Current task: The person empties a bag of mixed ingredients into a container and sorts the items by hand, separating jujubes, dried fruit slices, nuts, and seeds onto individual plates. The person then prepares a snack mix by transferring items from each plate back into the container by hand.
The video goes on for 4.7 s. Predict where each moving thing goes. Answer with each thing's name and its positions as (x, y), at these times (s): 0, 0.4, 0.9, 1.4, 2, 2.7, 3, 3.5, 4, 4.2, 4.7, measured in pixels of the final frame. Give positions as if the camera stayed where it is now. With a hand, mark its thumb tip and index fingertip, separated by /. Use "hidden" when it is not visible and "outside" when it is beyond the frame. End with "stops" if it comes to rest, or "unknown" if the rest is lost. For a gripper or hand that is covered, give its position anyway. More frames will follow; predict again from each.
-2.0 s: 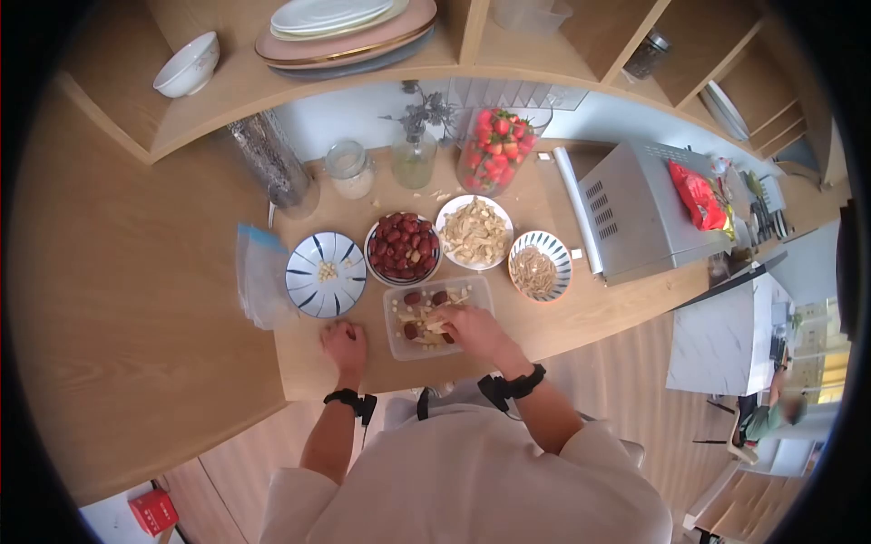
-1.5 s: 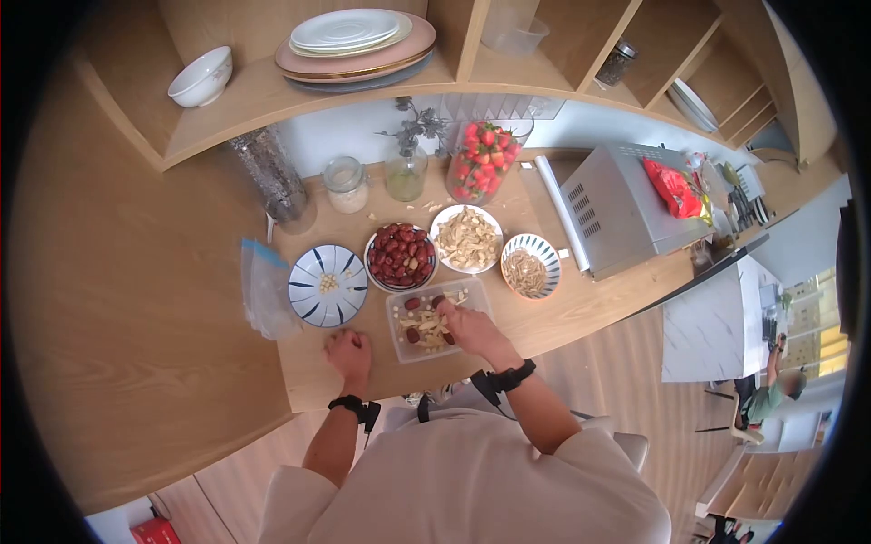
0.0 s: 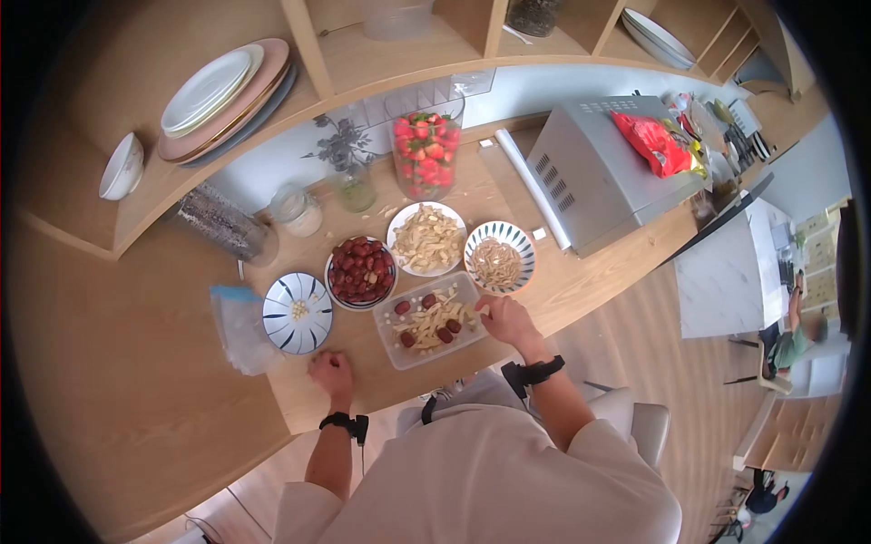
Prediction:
thin tan dried stick: hidden hidden hidden hidden hidden hidden (488, 259) (495, 254) (498, 239) (479, 260) (427, 316)
right hand: (486, 317)/(482, 308) (499, 305)/(494, 292) (480, 266)/(477, 257) (503, 260)/(501, 245) (502, 264)/(502, 250) (493, 272)/(492, 257) (491, 273)/(493, 266) (498, 255)/(498, 252) (499, 235)/(498, 235) (484, 258)/(482, 256) (432, 319)/(434, 316)

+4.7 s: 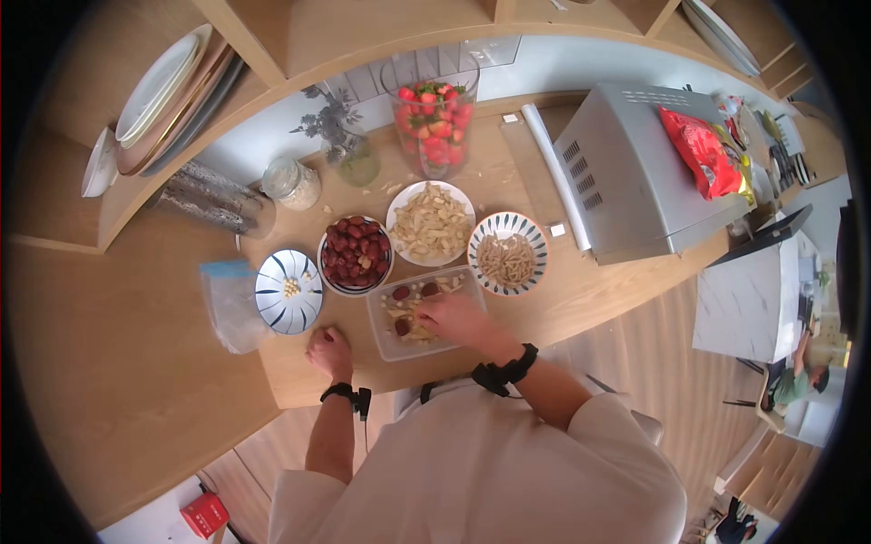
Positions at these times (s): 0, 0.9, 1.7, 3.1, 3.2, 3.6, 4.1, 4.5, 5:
thin tan dried stick: hidden hidden hidden hidden hidden (495, 259) (495, 245) (443, 288) (421, 311)
right hand: (420, 321)/(423, 317) (477, 308)/(482, 286) (511, 279)/(525, 241) (493, 278)/(504, 252) (493, 278)/(499, 255) (498, 267)/(500, 261) (500, 250)/(502, 246) (450, 290)/(449, 285) (427, 312)/(428, 309)

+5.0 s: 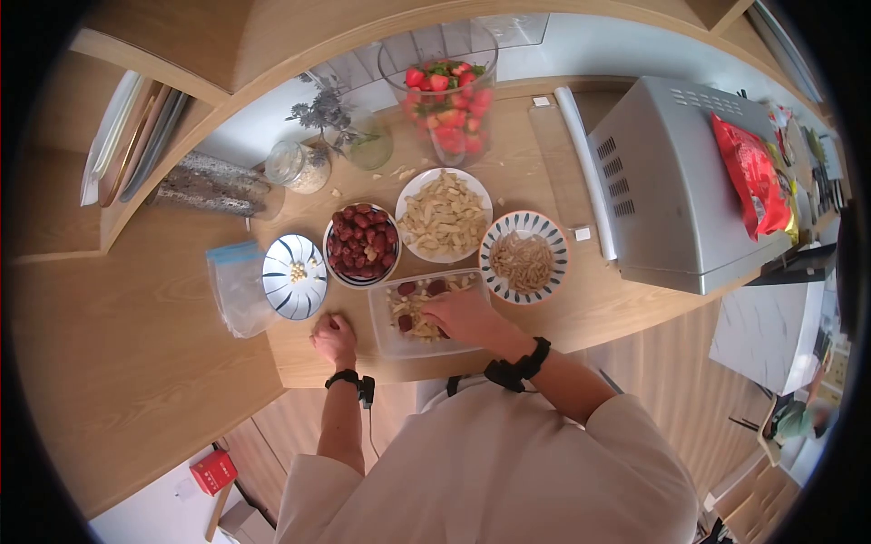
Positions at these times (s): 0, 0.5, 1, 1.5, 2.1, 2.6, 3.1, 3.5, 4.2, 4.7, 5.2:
thin tan dried stick: hidden hidden hidden (523, 270) (466, 294) (448, 316) (443, 317) (446, 317) hidden hidden hidden
left hand: (333, 316)/(337, 326) (334, 316)/(337, 326) (335, 317)/(337, 325) (334, 316)/(337, 326) (334, 316)/(336, 324) (334, 316)/(336, 324) (334, 316)/(336, 325) (334, 316)/(336, 324) (403, 264)/(398, 254) (433, 232)/(430, 204) (429, 224)/(432, 210)
right hand: (428, 317)/(430, 313) (458, 274)/(461, 260) (518, 285)/(533, 253) (523, 276)/(528, 271) (468, 298)/(475, 294) (459, 324)/(460, 321) (458, 325)/(453, 318) (458, 325)/(459, 320) (563, 301)/(568, 290) (572, 282)/(578, 279) (568, 281)/(578, 279)

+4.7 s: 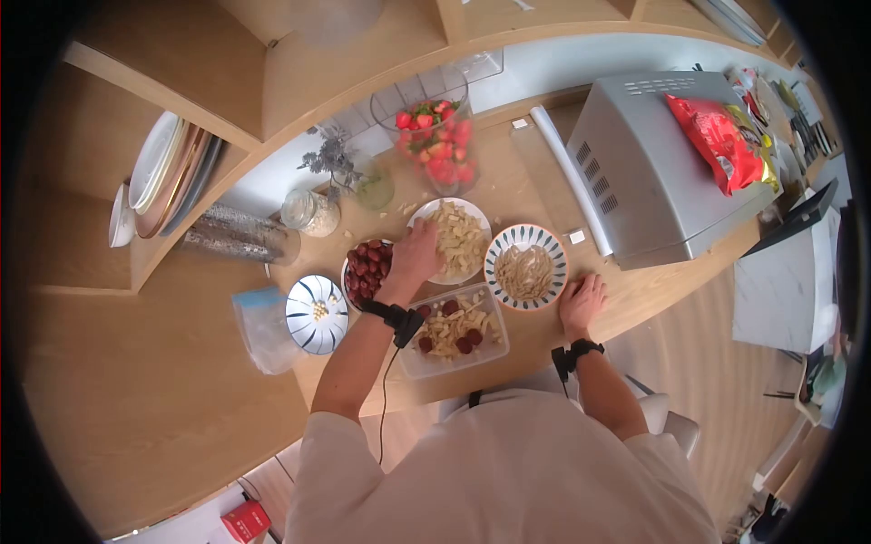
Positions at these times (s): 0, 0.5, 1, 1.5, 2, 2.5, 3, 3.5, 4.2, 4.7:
pale dried slice: hidden (440, 232) (432, 238) (427, 319) (435, 328) (435, 330) (433, 340) hidden hidden hidden
left hand: (440, 256)/(433, 231) (435, 250)/(436, 237) (427, 247)/(428, 236) (430, 326)/(426, 316) (434, 334)/(432, 327) (433, 335)/(427, 333) (434, 341)/(423, 341) (438, 332)/(428, 323) (433, 272)/(427, 237) (431, 259)/(429, 244)

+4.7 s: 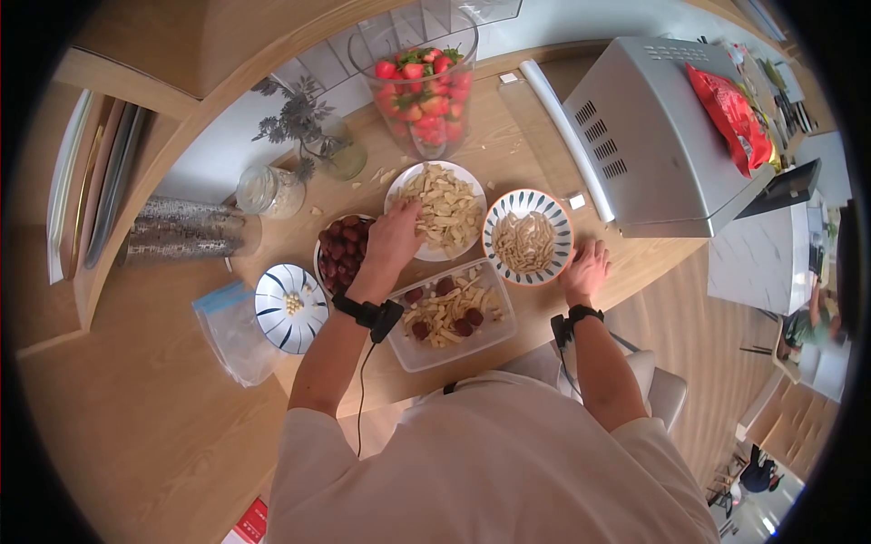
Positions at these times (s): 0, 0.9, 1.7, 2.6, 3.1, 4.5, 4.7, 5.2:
pale dried slice: (419, 208) (419, 213) (441, 247) (423, 313) (419, 327) hidden hidden hidden
left hand: (419, 234)/(417, 217) (421, 218)/(417, 212) (430, 241)/(426, 239) (417, 324)/(413, 320) (419, 335)/(412, 333) (454, 235)/(452, 201) (454, 236)/(454, 208) (441, 218)/(439, 216)

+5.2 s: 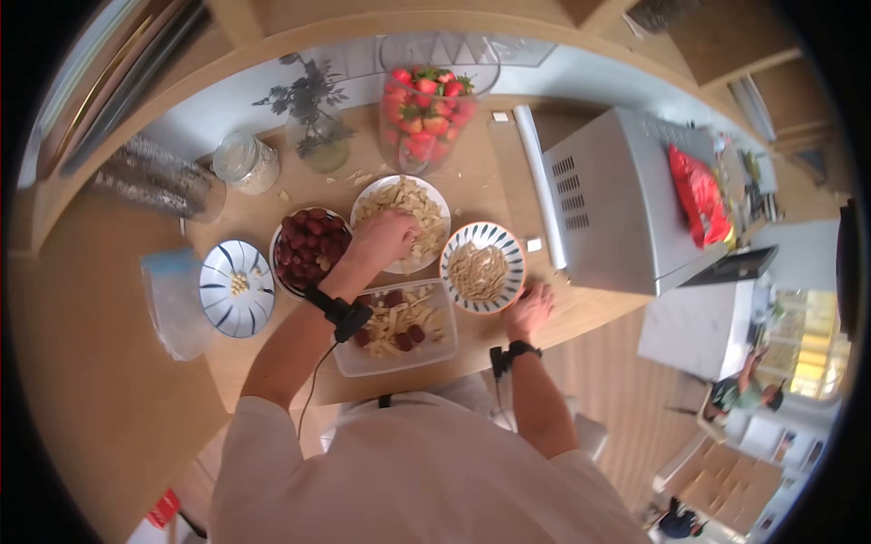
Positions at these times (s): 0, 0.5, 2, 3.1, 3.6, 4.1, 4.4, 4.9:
left hand: (408, 232)/(407, 229) (391, 207)/(397, 196) (298, 331)/(294, 344) (282, 318)/(283, 328) stops
right hand: (520, 288)/(529, 288) (517, 286)/(525, 292) (520, 287)/(528, 290) (536, 294)/(536, 296) (491, 283)/(494, 264) (457, 282)/(457, 260) (471, 276)/(473, 269) (489, 268)/(489, 264)

